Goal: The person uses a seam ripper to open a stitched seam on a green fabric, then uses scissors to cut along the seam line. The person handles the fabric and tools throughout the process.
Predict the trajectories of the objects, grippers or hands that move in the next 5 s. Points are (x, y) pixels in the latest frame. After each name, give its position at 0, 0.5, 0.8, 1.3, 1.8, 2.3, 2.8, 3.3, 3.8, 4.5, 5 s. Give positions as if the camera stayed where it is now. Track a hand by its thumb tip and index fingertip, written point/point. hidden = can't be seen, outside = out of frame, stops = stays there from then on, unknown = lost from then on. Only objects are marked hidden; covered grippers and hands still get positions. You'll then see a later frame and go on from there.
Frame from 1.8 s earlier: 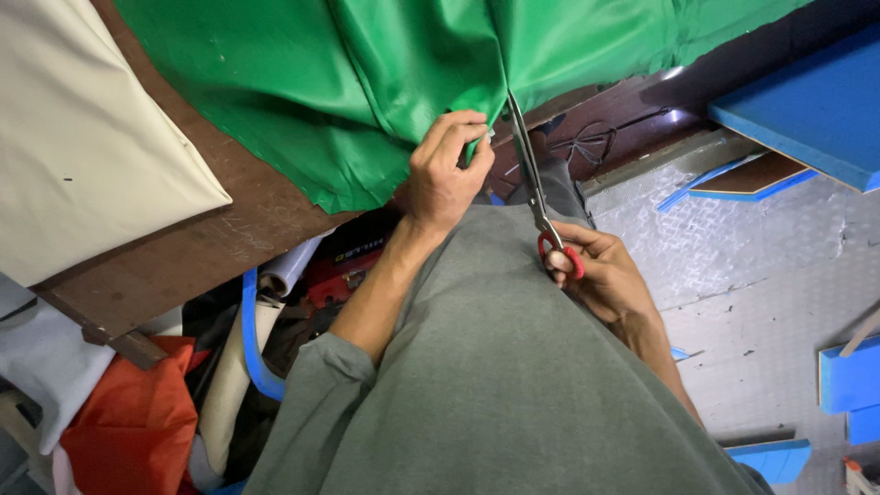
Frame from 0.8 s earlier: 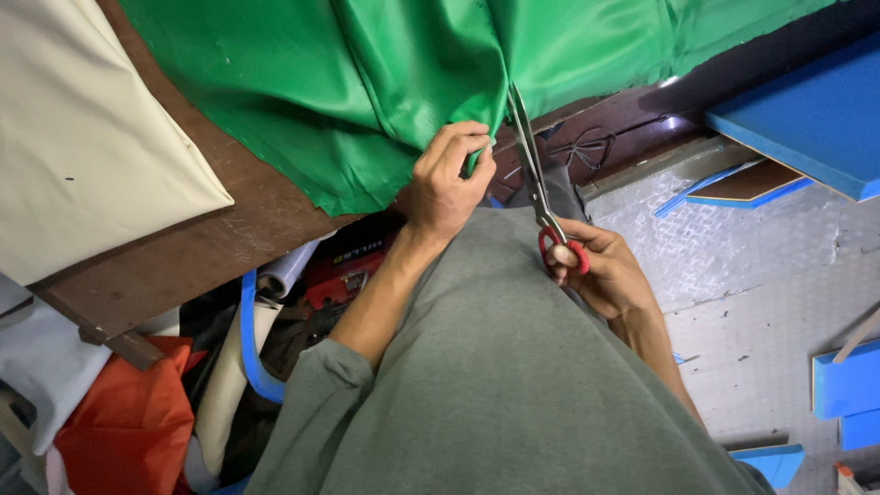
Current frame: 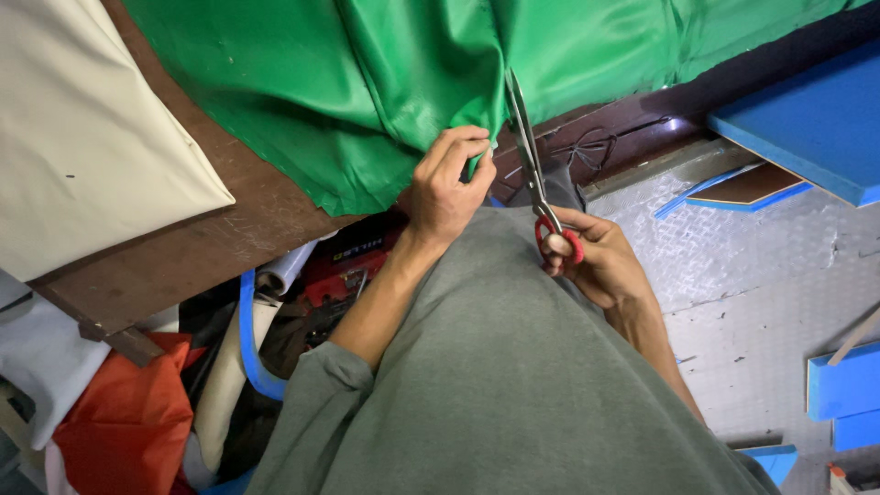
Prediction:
red-handled scissors: (536, 193) (535, 189) (534, 172) (534, 168) (533, 160) (594, 144) (671, 136) (706, 131) (725, 35) (733, 45) (673, 199)
green stitched fabric sheet: (415, 73) (419, 70) (418, 68) (416, 66) (415, 64) (421, 47) (419, 6) outside outside outside outside
left hand: (487, 150)/(482, 144) (493, 153)/(488, 145) (500, 158)/(494, 151) (499, 157)/(495, 150) (497, 155)/(491, 150) (374, 66)/(328, 24) (335, 69)/(290, 29) (644, 94)/(665, 57) (648, 80)/(662, 59) (639, 81)/(650, 66) (641, 89)/(652, 73)
right hand: (552, 239)/(540, 213) (551, 234)/(539, 210) (547, 219)/(536, 195) (545, 219)/(538, 193) (541, 210)/(536, 185) (593, 204)/(591, 167) (656, 185)/(655, 158) (679, 179)/(691, 149) (676, 82)/(712, 48) (689, 100)/(724, 56) (709, 246)/(667, 221)

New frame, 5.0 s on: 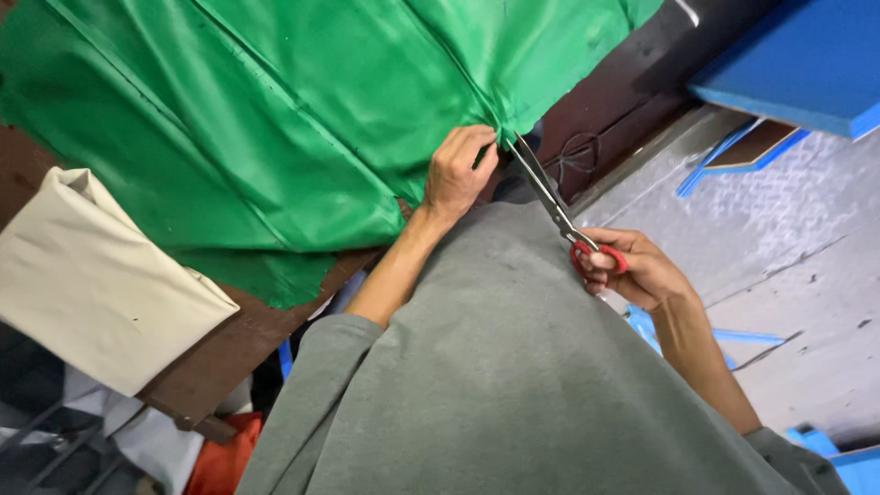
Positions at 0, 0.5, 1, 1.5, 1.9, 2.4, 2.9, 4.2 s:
red-handled scissors: (561, 220) (548, 209) (547, 211) (547, 207) (552, 205) (548, 202) (544, 200) outside
green stitched fabric sheet: (303, 117) (304, 117) (302, 119) (300, 118) (300, 119) (301, 122) (300, 120) outside
left hand: (493, 147)/(491, 136) (493, 149)/(491, 137) (494, 149)/(491, 140) (493, 151)/(489, 143) (488, 150)/(483, 143) (487, 151)/(483, 144) (488, 152)/(482, 146) (839, 3)/outside
right hand: (597, 254)/(569, 238) (580, 241)/(555, 225) (576, 246)/(555, 224) (575, 245)/(554, 221) (581, 246)/(559, 223) (584, 234)/(559, 217) (584, 231)/(555, 214) (804, 66)/(799, 3)

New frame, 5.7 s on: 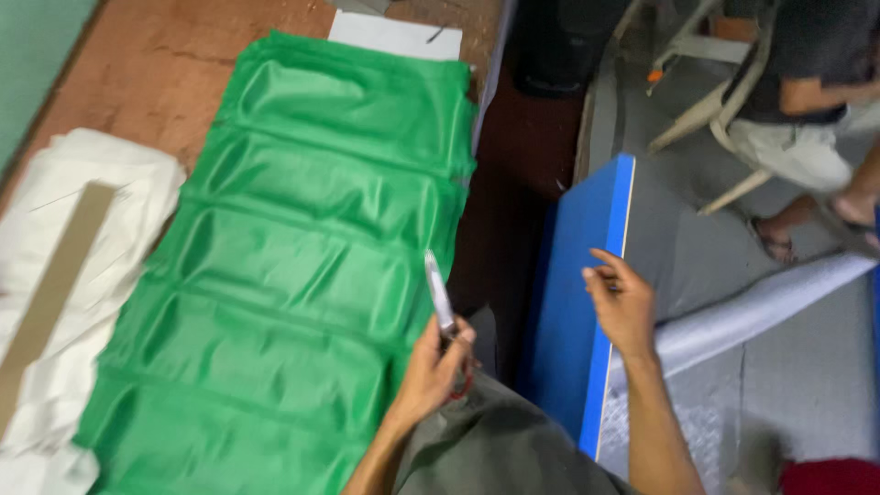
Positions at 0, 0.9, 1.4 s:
red-handled scissors: (448, 327) outside outside
left hand: (468, 332)/(466, 335) outside outside
right hand: (586, 272)/(591, 251) outside outside

